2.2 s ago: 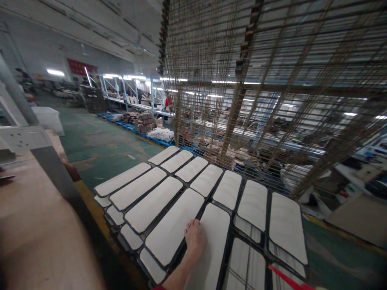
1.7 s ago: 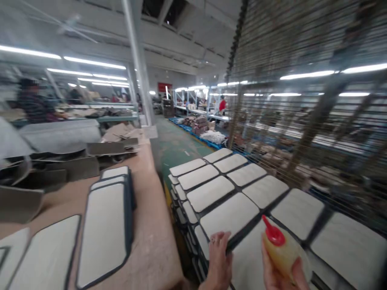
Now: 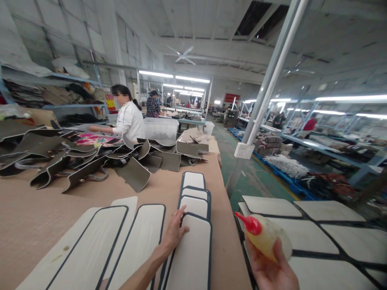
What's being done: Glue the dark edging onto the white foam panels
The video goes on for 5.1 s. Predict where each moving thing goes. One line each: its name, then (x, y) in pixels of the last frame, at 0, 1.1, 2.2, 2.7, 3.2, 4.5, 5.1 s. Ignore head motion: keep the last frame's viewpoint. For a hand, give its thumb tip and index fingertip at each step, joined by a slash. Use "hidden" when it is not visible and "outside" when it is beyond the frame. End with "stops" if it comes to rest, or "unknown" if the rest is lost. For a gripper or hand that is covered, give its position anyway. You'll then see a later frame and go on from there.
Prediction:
glue squeeze bottle with red nozzle: (266, 237) outside outside outside outside outside outside
white foam panel with dark edging: (192, 254) outside outside outside outside (182, 259) (188, 266)
left hand: (185, 229)/(187, 208) outside outside (234, 284)/(233, 281) (230, 263)/(230, 265) (211, 218)/(215, 219) (214, 218)/(217, 215)
right hand: (279, 236)/(270, 227) outside outside outside outside outside outside

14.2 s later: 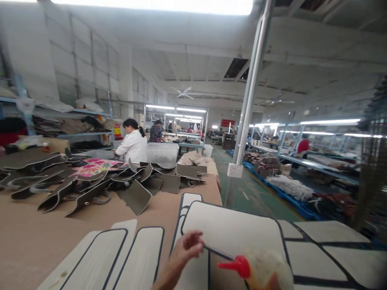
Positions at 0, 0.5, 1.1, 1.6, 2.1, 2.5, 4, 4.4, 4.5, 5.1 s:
glue squeeze bottle with red nozzle: hidden hidden (326, 264) (305, 251) (320, 272) (330, 288) outside outside outside outside
white foam panel with dark edging: (235, 235) (224, 244) (185, 255) (171, 269) (169, 270) (168, 268) (173, 264) (176, 266) (176, 267) (180, 271)
left hand: (205, 248)/(204, 236) (227, 240)/(228, 218) (197, 238)/(210, 220) (190, 250)/(207, 235) (187, 246)/(207, 235) (188, 244)/(207, 236) (190, 233)/(205, 222) (193, 233)/(206, 223) stops

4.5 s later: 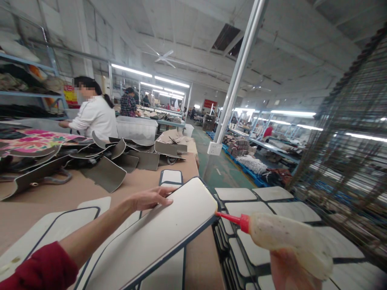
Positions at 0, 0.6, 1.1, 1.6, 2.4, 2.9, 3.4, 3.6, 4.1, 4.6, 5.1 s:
glue squeeze bottle with red nozzle: (287, 237) (277, 237) (266, 238) (260, 239) (257, 245) (264, 242) (272, 239) (297, 227) (298, 215) (290, 240) (279, 205)
white foam panel with dark edging: (156, 234) (160, 237) (162, 239) (166, 236) (178, 224) (183, 215) (179, 211) (173, 225) (163, 235) (166, 229) (172, 236)
left hand: (174, 205)/(186, 196) (176, 204)/(186, 194) (176, 201)/(184, 193) (181, 196)/(187, 191) (190, 187)/(192, 183) (192, 180)/(192, 178) (188, 178)/(188, 173) (185, 191)/(190, 183) (175, 209)/(189, 193) (180, 204)/(191, 194) (186, 220)/(196, 202)
right hand: (282, 242)/(294, 226) (273, 240)/(285, 227) (257, 239)/(271, 227) (251, 240)/(263, 225) (261, 241)/(262, 225) unknown

